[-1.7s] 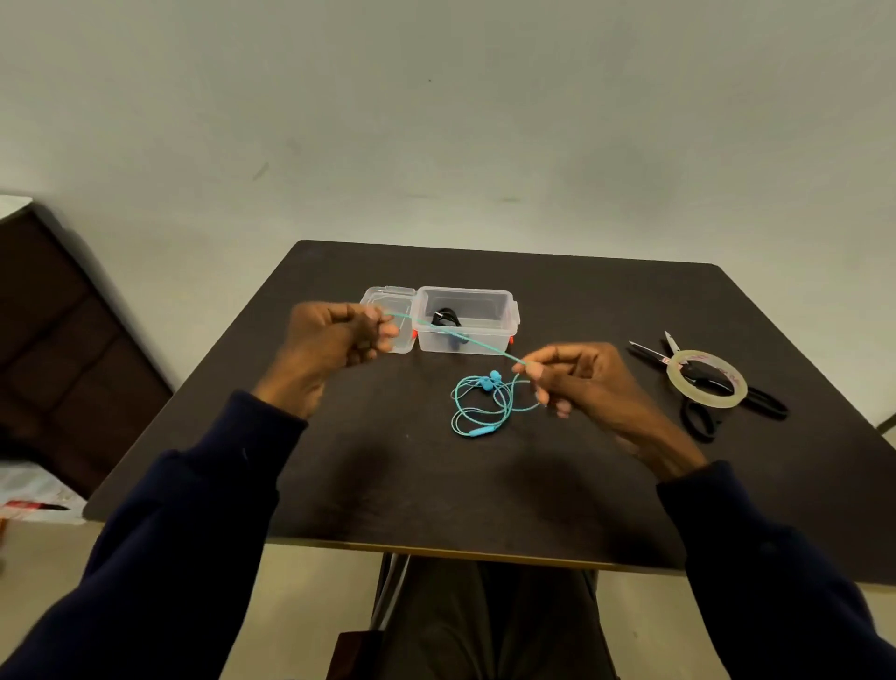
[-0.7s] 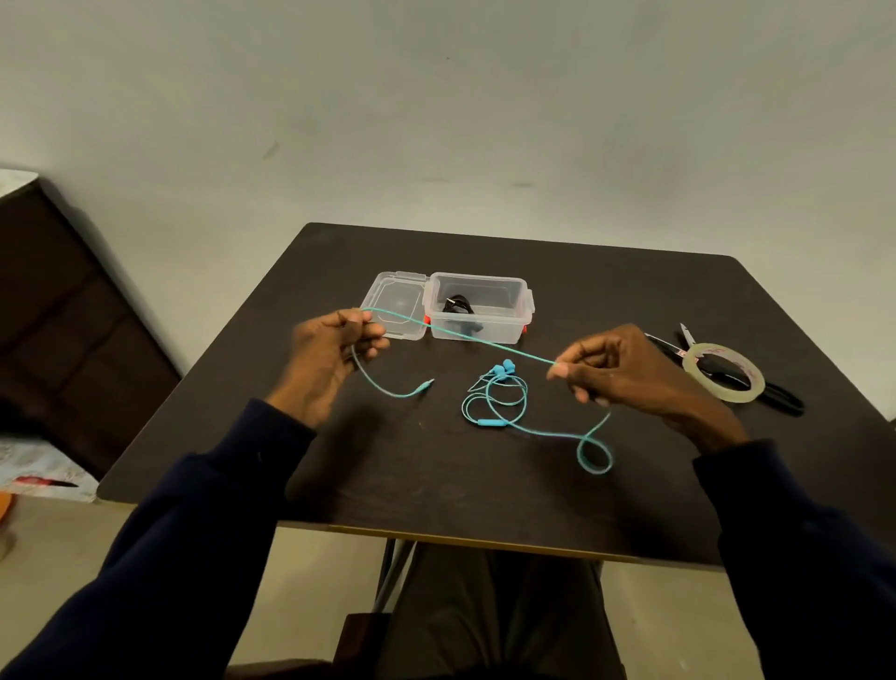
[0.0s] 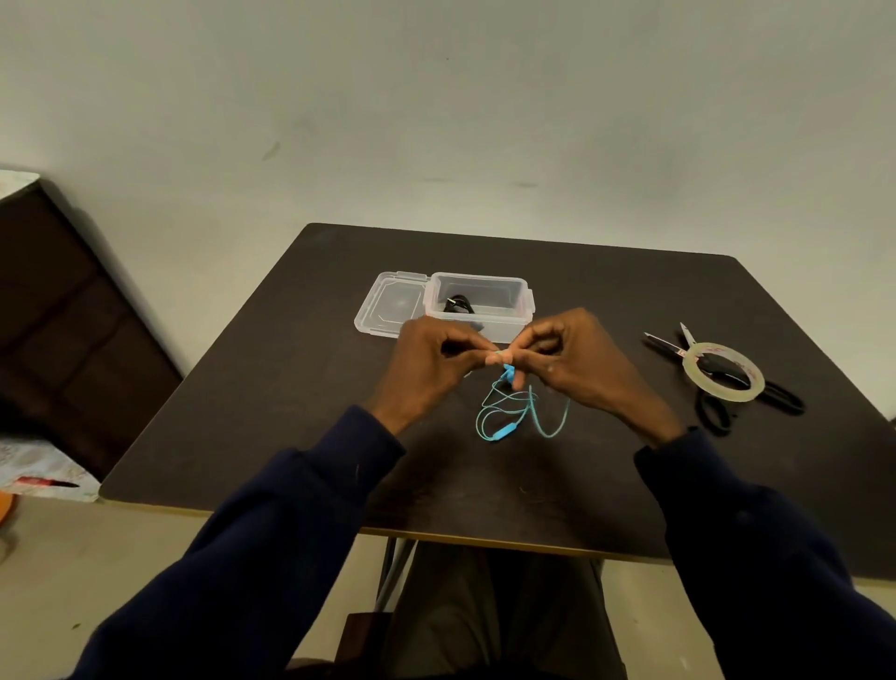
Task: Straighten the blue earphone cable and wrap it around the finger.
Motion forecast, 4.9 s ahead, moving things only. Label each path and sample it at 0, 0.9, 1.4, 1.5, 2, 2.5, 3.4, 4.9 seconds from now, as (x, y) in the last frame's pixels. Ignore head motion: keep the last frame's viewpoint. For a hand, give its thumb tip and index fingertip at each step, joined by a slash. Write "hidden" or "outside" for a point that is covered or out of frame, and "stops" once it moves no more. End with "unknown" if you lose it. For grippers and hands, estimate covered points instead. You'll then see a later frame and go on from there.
blue wired earphones: (507, 398) (511, 407) (478, 386) (470, 388) (472, 397) (472, 400) (460, 393) (445, 403)
left hand: (497, 355)/(498, 345) (512, 388)/(519, 345) (410, 362)/(423, 382) (423, 390)/(429, 404) (487, 385)/(493, 386) (407, 395)/(413, 406) (427, 382)/(444, 376) (411, 343)/(414, 349)
right hand: (502, 356)/(503, 361) (502, 377)/(501, 376) (557, 357)/(547, 366) (551, 355)/(544, 362) (484, 373)/(496, 377) (549, 370)/(544, 376) (547, 343)/(538, 348) (443, 333)/(432, 307)

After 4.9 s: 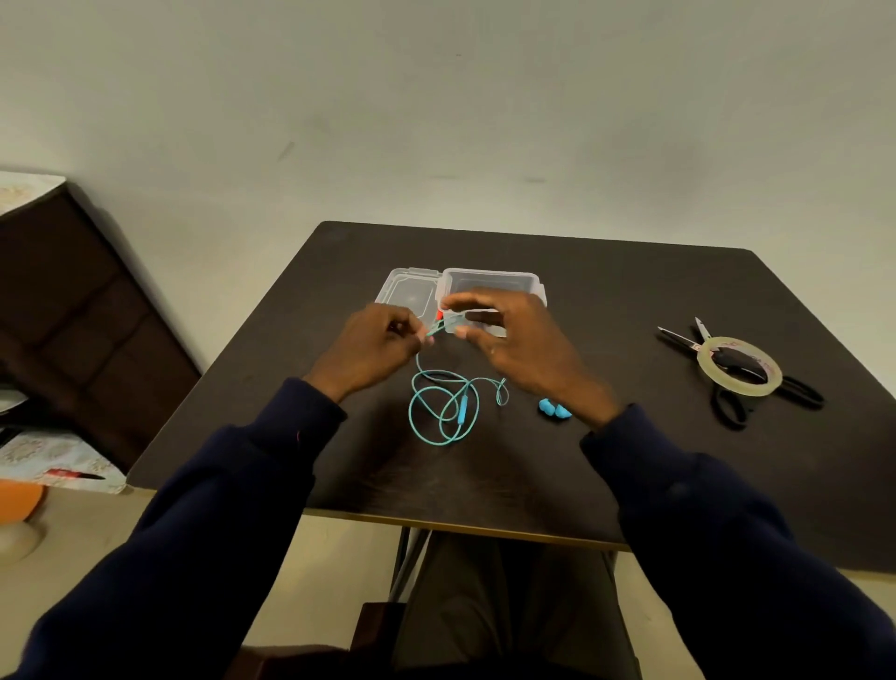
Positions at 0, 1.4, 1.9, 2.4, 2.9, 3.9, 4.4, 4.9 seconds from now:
blue wired earphones: (456, 395) (527, 392) (479, 320) (515, 354) (470, 313) (448, 310) (488, 348) (444, 318)
left hand: (423, 337)/(425, 343) (461, 322)/(494, 331) (468, 265)/(494, 254) (476, 320)/(497, 339) (461, 265)/(481, 266) (447, 261)/(474, 265) (482, 307)/(514, 344) (448, 275)/(472, 282)
right hand: (455, 327)/(444, 301) (492, 313)/(489, 311) (485, 323)/(472, 329) (502, 296)/(493, 311) (472, 354)/(455, 369) (466, 384)/(457, 396) (502, 284)/(492, 283) (463, 382)/(449, 391)

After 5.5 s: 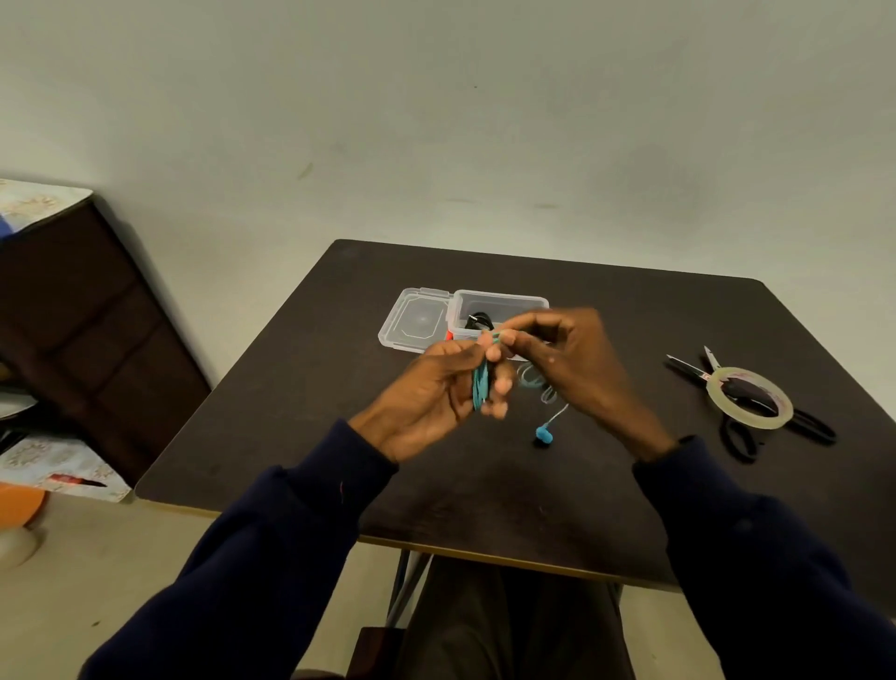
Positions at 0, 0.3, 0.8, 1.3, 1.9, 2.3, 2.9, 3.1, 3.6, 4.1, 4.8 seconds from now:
blue wired earphones: (484, 383) (456, 344) (485, 375) (473, 356) (463, 367) (496, 351) (486, 354) (489, 354) (500, 355) (506, 363) (492, 373)
left hand: (489, 336)/(496, 360) (453, 296)/(478, 299) (487, 337)/(505, 373) (472, 308)/(490, 318) (441, 326)/(439, 331) (471, 339)/(448, 352) (476, 355)/(478, 377) (479, 352)/(486, 382) (500, 357)/(498, 391) (509, 368)/(508, 399) (468, 338)/(483, 372)
right hand: (506, 334)/(496, 332) (477, 403)/(455, 396) (503, 333)/(496, 332) (479, 390)/(461, 391) (505, 381)/(502, 373) (504, 355)/(478, 363) (490, 370)/(485, 353) (489, 368)/(485, 349) (501, 363)/(494, 349) (512, 370)/(502, 350) (506, 364)/(493, 359)

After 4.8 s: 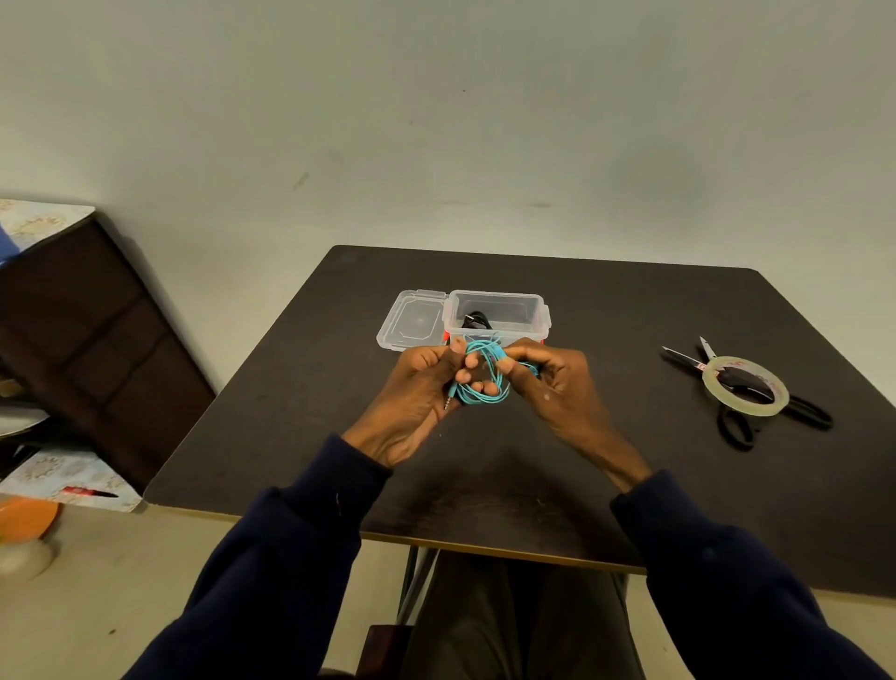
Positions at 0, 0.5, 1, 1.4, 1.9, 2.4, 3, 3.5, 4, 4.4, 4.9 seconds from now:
blue wired earphones: (486, 370) (459, 345) (452, 335) (460, 347) (480, 353) (498, 355) (518, 363) (526, 371) (523, 381) (533, 388) (503, 365)
left hand: (461, 338)/(476, 370) (428, 307)/(446, 336) (418, 305)/(442, 324) (432, 317)/(454, 341) (450, 322)/(468, 344) (478, 325)/(502, 353) (493, 338)/(505, 377) (511, 345)/(522, 378) (503, 345)/(513, 382) (516, 357)/(516, 397) (478, 330)/(479, 361)
right hand: (500, 361)/(487, 357) (484, 386)/(474, 381) (483, 409)/(472, 375) (490, 380)/(473, 363) (492, 348)/(501, 316) (502, 365)/(505, 335) (509, 371)/(532, 342) (514, 388)/(503, 370) (531, 383)/(507, 371) (515, 388)/(506, 384) (537, 404)/(518, 389)

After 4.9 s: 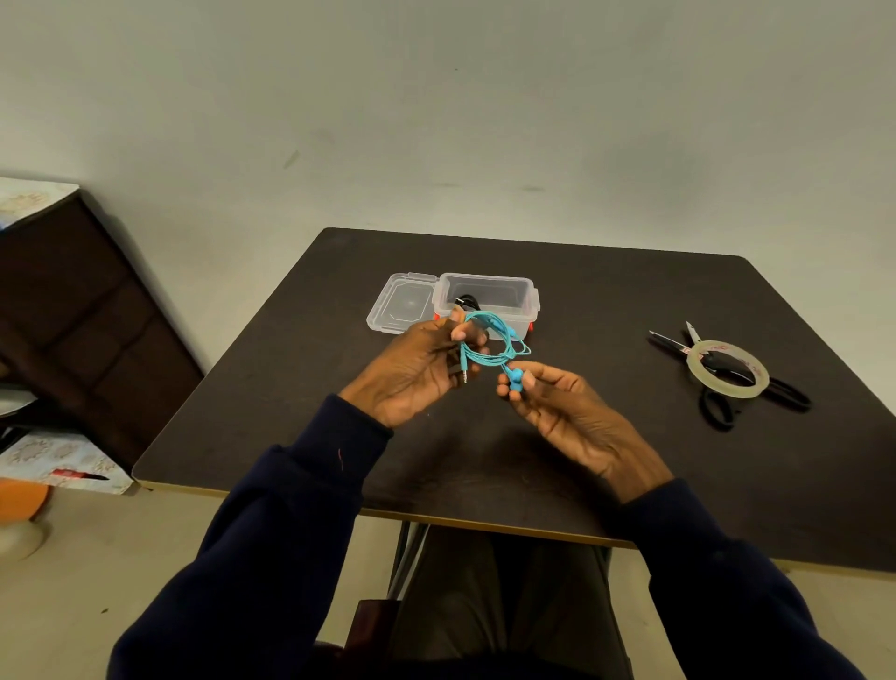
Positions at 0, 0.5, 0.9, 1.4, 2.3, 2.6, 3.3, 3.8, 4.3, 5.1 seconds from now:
blue wired earphones: (490, 344) (473, 333) (464, 331) (477, 344) (493, 354) (505, 356) (499, 335) (497, 332) (493, 334) (504, 335)
left hand: (465, 309)/(465, 338) (437, 295)/(444, 326) (433, 296)/(444, 326) (457, 306)/(475, 341) (482, 326)/(502, 344) (490, 330)/(513, 348) (475, 303)/(508, 322) (474, 299)/(490, 323) (488, 302)/(490, 316) (483, 298)/(495, 323)
right hand: (523, 382)/(504, 368) (536, 381)/(519, 371) (523, 392)/(515, 381) (524, 385)/(519, 362) (512, 381)/(507, 353) (519, 377)/(507, 357) (511, 361)/(518, 321) (509, 363)/(500, 347) (526, 385)/(516, 377) (536, 329)/(541, 309)

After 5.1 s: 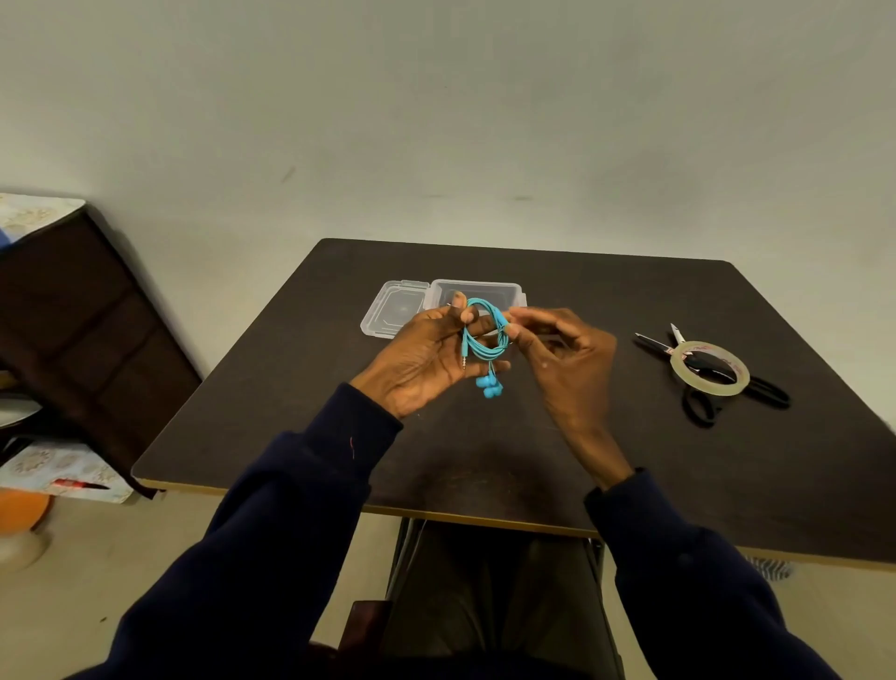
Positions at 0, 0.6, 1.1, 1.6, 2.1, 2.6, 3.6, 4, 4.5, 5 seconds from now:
blue wired earphones: (486, 335) (492, 340) (506, 338) (502, 337) (496, 343) (494, 342) (498, 340) (496, 338) (491, 336) (488, 346)
left hand: (466, 300)/(475, 323) (479, 302)/(485, 333) (484, 306)/(516, 334) (478, 304)/(507, 332) (476, 311)/(501, 330) (474, 309)/(487, 331) (480, 335)/(482, 308) (465, 322)/(465, 298) (460, 321)/(465, 315) (460, 330)/(470, 323)
right hand: (517, 328)/(521, 309) (513, 338)/(528, 329) (510, 334)/(515, 318) (540, 335)/(520, 326) (524, 340)/(517, 326) (510, 346)/(516, 327) (517, 334)/(513, 323) (514, 335)/(506, 325) (506, 332)/(500, 321) (500, 340)/(493, 331)

